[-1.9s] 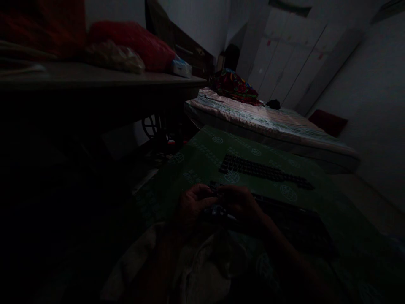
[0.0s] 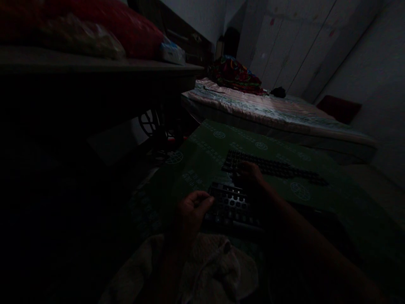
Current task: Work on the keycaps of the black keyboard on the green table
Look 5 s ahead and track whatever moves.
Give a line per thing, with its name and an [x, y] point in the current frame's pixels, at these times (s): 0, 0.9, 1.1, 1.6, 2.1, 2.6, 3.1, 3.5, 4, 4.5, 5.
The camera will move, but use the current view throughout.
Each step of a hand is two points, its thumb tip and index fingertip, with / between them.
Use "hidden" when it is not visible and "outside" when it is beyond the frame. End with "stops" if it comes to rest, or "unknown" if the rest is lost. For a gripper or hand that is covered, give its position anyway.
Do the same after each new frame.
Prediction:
wire keycap puller: hidden [249, 193] [247, 195] [241, 190] [245, 190] [247, 185] [253, 186] [261, 189] [252, 199] [242, 198] hidden
black keycap: hidden hidden hidden hidden hidden hidden hidden [238, 203] [235, 203] [228, 199] [243, 172]
left hand: [213, 198]/[210, 198] [229, 220]/[233, 210] [230, 220]/[233, 209] [229, 221]/[233, 211] [228, 219]/[231, 210] [226, 217]/[230, 210] [228, 213]/[234, 206] [235, 213]/[238, 206] [231, 208]/[227, 198] [230, 207]/[223, 200] [226, 199]/[221, 197]
right hand: [236, 169]/[236, 169] [241, 208]/[239, 209] [239, 210]/[236, 210] [233, 211]/[229, 209] [232, 208]/[230, 209] [232, 202]/[231, 206] [238, 195]/[236, 200] [240, 201]/[237, 201] [243, 203]/[234, 198] [233, 211]/[224, 203] [245, 174]/[242, 174]

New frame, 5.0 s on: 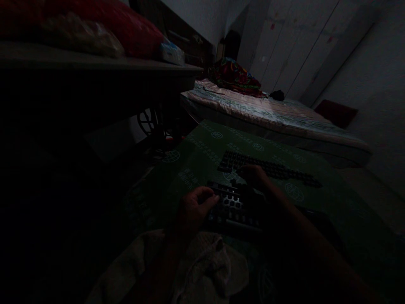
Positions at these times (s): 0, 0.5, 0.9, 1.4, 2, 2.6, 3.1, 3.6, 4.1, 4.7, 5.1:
wire keycap puller: hidden hidden hidden hidden hidden [264, 190] [246, 195] [242, 191] [246, 184] [253, 185] [256, 190]
left hand: [219, 197]/[215, 196] [218, 198]/[216, 198] [218, 199]/[217, 198] [218, 199]/[217, 198] [219, 198]/[217, 199] [227, 213]/[230, 209] [231, 218]/[237, 211] [226, 221]/[235, 210] [226, 217]/[235, 210] [231, 211]/[235, 207] [231, 211]/[231, 203]
right hand: [240, 174]/[238, 174] [240, 175]/[235, 175] [240, 175]/[235, 174] [238, 174]/[235, 174] [238, 170]/[237, 171] [248, 200]/[245, 203] [236, 208]/[234, 209] [230, 209]/[228, 208] [232, 200]/[231, 207] [237, 196]/[235, 202] [240, 196]/[236, 199]

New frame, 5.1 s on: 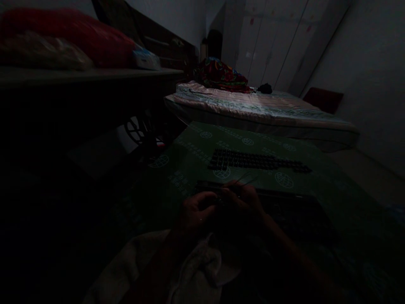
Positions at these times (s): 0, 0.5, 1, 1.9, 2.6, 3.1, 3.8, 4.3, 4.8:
wire keycap puller: [239, 184] [226, 196] hidden hidden hidden [256, 169] [243, 186] [237, 188] [238, 184]
black keycap: [219, 197] [210, 198] [208, 195] [229, 169] stops
left hand: [217, 207]/[219, 200] [211, 203]/[208, 199] [210, 202]/[203, 197] [209, 199]/[207, 201] [210, 200]/[208, 201] [212, 201]/[211, 202] [223, 214]/[227, 204] [221, 218]/[229, 208] [223, 212]/[225, 212]
right hand: [223, 192]/[221, 195] [218, 206]/[210, 199] [213, 209]/[204, 202] [233, 171]/[230, 171] [233, 171]/[231, 172] [244, 160]/[240, 170] [231, 200]/[229, 204] [224, 204]/[225, 207] [225, 203]/[228, 205]

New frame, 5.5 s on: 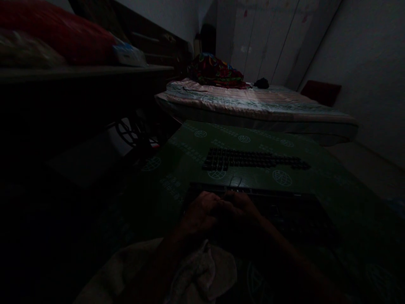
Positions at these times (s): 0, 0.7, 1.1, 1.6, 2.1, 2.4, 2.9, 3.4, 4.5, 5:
wire keycap puller: [234, 186] [244, 184] [241, 190] [224, 196] hidden hidden hidden hidden [263, 168] [246, 188]
black keycap: hidden [222, 199] [222, 196] [210, 194] [207, 190] [221, 177] [230, 171] stops
left hand: [218, 217]/[225, 212] [219, 209]/[223, 206] [219, 204]/[218, 196] [211, 200]/[207, 196] [207, 197]/[202, 189] [206, 192]/[203, 188] [206, 191]/[202, 189] [207, 193]/[204, 190] [216, 201]/[214, 195] [225, 218]/[231, 209]
right hand: [219, 204]/[221, 209] [226, 196]/[226, 199] [228, 194]/[227, 197] [216, 204]/[206, 197] [210, 203]/[204, 195] [222, 184]/[220, 179] [235, 171]/[232, 169] [235, 171]/[231, 169] [250, 158]/[246, 170] [231, 210]/[230, 207]

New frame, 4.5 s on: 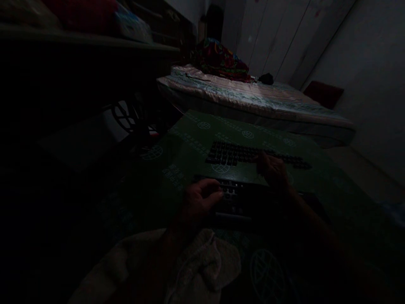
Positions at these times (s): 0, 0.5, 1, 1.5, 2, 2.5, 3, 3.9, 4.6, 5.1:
wire keycap puller: [271, 165] [254, 182] [245, 184] [245, 182] [246, 177] [252, 177] [257, 179] [237, 192] hidden hidden
black keycap: hidden hidden hidden hidden hidden hidden [234, 192] [221, 192] [240, 162] [240, 163]
left hand: [223, 194]/[221, 188] [230, 211]/[237, 203] [232, 212]/[239, 206] [231, 212]/[239, 205] [228, 211]/[237, 202] [230, 206]/[238, 201] [234, 202]/[236, 196] [226, 198]/[219, 190] [224, 192]/[220, 188] [225, 194]/[221, 190]
right hand: [260, 153]/[253, 165] [239, 203]/[237, 200] [235, 203]/[235, 205] [234, 204]/[229, 205] [233, 196]/[233, 200] [238, 190]/[238, 194] [239, 191]/[237, 193] [229, 206]/[220, 197] [244, 166]/[240, 162] [244, 166]/[238, 163]

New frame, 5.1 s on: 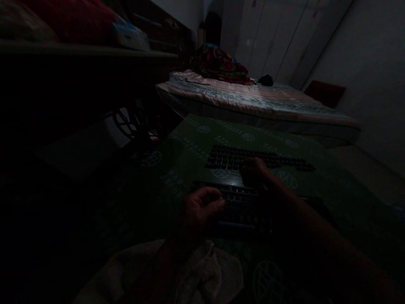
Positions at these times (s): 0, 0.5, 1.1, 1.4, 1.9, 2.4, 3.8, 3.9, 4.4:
wire keycap puller: hidden hidden [289, 185] [271, 192] [259, 194] [258, 192] [266, 189] [267, 190] [262, 200]
left hand: [225, 202]/[221, 198] [224, 202]/[220, 198] [238, 215]/[236, 207] [241, 221]/[245, 212] [241, 223]/[247, 217] [239, 223]/[243, 220] [243, 216]/[246, 213] [243, 215]/[246, 211] [240, 212]/[243, 204]
right hand: [245, 170]/[239, 168] [244, 167]/[243, 167] [268, 188]/[264, 197] [256, 207]/[252, 208] [249, 210]/[245, 213] [246, 210]/[242, 211] [250, 201]/[249, 204] [249, 201]/[248, 203] [246, 204]/[244, 207]

